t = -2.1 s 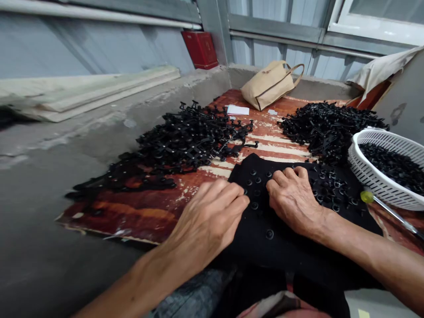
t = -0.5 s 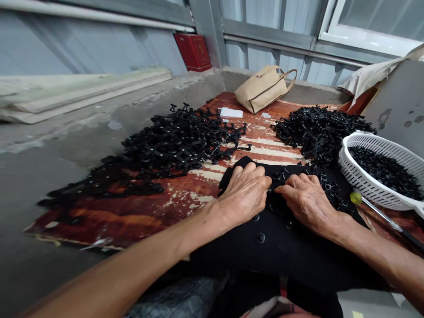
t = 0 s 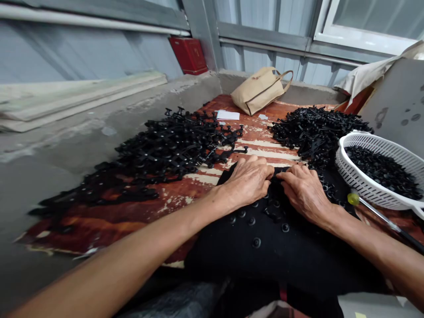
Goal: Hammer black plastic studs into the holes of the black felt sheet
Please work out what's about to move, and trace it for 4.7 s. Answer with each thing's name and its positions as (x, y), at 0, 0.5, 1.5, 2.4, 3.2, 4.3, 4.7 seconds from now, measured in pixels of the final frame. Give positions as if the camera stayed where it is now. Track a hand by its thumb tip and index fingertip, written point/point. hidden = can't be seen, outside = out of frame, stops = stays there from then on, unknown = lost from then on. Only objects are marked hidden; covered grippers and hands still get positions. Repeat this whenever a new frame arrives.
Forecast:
left hand: (265, 180)/(267, 183) (262, 174)/(265, 178) (253, 189)/(256, 196) (265, 202)/(265, 205) (277, 194)/(274, 199) (278, 180)/(277, 186) (281, 178)/(281, 184)
right hand: (284, 183)/(276, 179) (272, 181)/(272, 175) (270, 181)/(273, 176) (278, 190)/(274, 192) (302, 195)/(293, 196) (289, 181)/(289, 172) (290, 179)/(290, 170)

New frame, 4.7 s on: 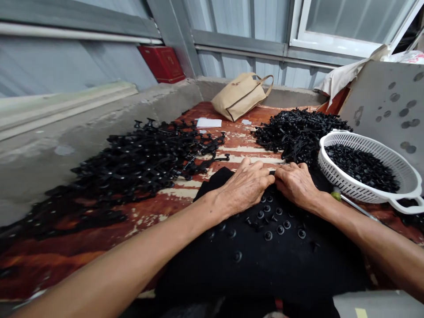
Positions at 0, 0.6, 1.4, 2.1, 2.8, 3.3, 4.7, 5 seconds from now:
left hand: (263, 184)/(265, 190) (264, 176)/(268, 181) (262, 172)/(264, 174) (255, 207)/(255, 214) (246, 227)/(253, 239) (240, 224)/(248, 231) (263, 222)/(266, 227) (266, 222)/(268, 231)
right hand: (275, 184)/(274, 174) (275, 191)/(278, 189) (280, 191)/(280, 195) (271, 207)/(272, 212) (275, 218)/(273, 227) (270, 249)/(265, 253) (313, 244)/(303, 231) (314, 244)/(300, 226)

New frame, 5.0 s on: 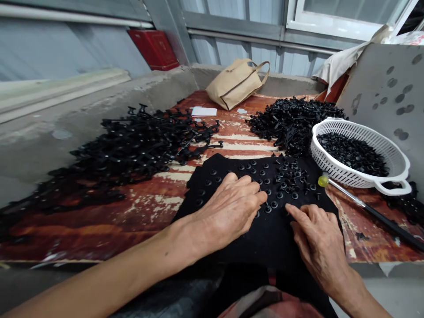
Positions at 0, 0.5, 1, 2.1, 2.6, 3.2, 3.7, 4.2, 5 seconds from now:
left hand: (253, 203)/(255, 210) (242, 195)/(241, 204) (201, 222)/(197, 233) (283, 175)/(282, 180) (278, 187)/(278, 190) (283, 210)/(283, 212) (262, 228)/(263, 235) (262, 205)/(262, 211) (278, 204)/(280, 201)
right hand: (298, 223)/(286, 207) (298, 224)/(289, 209) (297, 224)/(288, 209) (308, 222)/(299, 207) (315, 221)/(302, 198) (305, 213)/(285, 203) (298, 212)/(289, 208) (292, 213)/(285, 214) (305, 228)/(297, 220)

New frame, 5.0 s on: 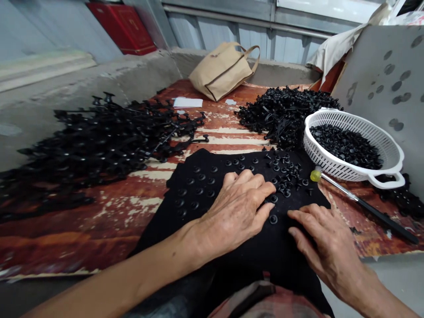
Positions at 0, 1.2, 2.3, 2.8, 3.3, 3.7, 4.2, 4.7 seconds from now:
left hand: (268, 202)/(271, 198) (269, 178)/(269, 181) (281, 172)/(276, 180) (272, 164)/(274, 170) (275, 165)/(274, 170) (269, 163)/(270, 168) (290, 177)/(290, 172) (296, 182)/(302, 183)
right hand: (295, 226)/(288, 219) (295, 205)/(289, 204) (301, 194)/(296, 195) (296, 187)/(290, 190) (300, 165)/(298, 164) (288, 165)/(288, 157) (319, 172)/(306, 169) (319, 197)/(309, 194)

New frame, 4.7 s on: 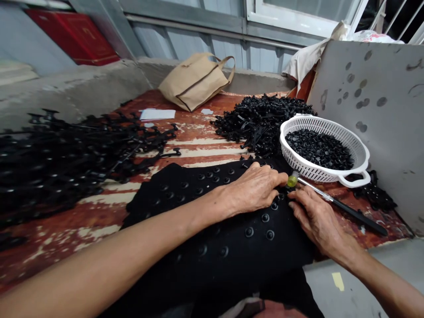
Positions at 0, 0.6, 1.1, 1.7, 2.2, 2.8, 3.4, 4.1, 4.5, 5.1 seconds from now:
left hand: (273, 190)/(279, 190) (271, 195)/(272, 197) (263, 194)/(268, 199) (266, 191)/(265, 198) (255, 177)/(259, 182) (230, 186)/(233, 190) (224, 191)/(227, 194) (240, 173)/(241, 180) (238, 165)/(245, 169) (237, 162)/(243, 167)
right hand: (296, 202)/(287, 200) (292, 207)/(282, 206) (292, 205)/(284, 207) (290, 202)/(282, 198) (282, 191)/(277, 193) (246, 223)/(243, 231) (269, 192)/(270, 188) (255, 181)/(256, 172) (258, 170)/(257, 170) (324, 201)/(319, 191)

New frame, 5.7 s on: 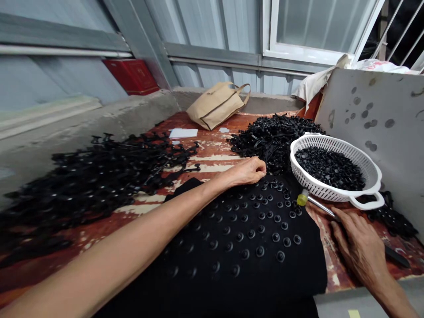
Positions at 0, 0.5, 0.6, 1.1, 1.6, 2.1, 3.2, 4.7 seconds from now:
small mallet with yellow tip and black handle: (340, 219) (340, 219) (340, 219) (340, 219) (340, 219) (345, 222) (348, 224) (360, 237)
left hand: (261, 175)/(262, 180) (261, 174)/(262, 179) (261, 173)/(262, 179) (265, 177)/(266, 182) (268, 183)/(268, 190) (280, 188)/(283, 190) (288, 203)/(290, 210) (296, 213)/(296, 217)
right hand: (334, 223)/(332, 209) (334, 223)/(332, 209) (333, 223)/(332, 209) (334, 224)/(332, 209) (340, 223)/(334, 213) (341, 223)/(336, 214) (344, 224)/(337, 215) (356, 237)/(350, 227)

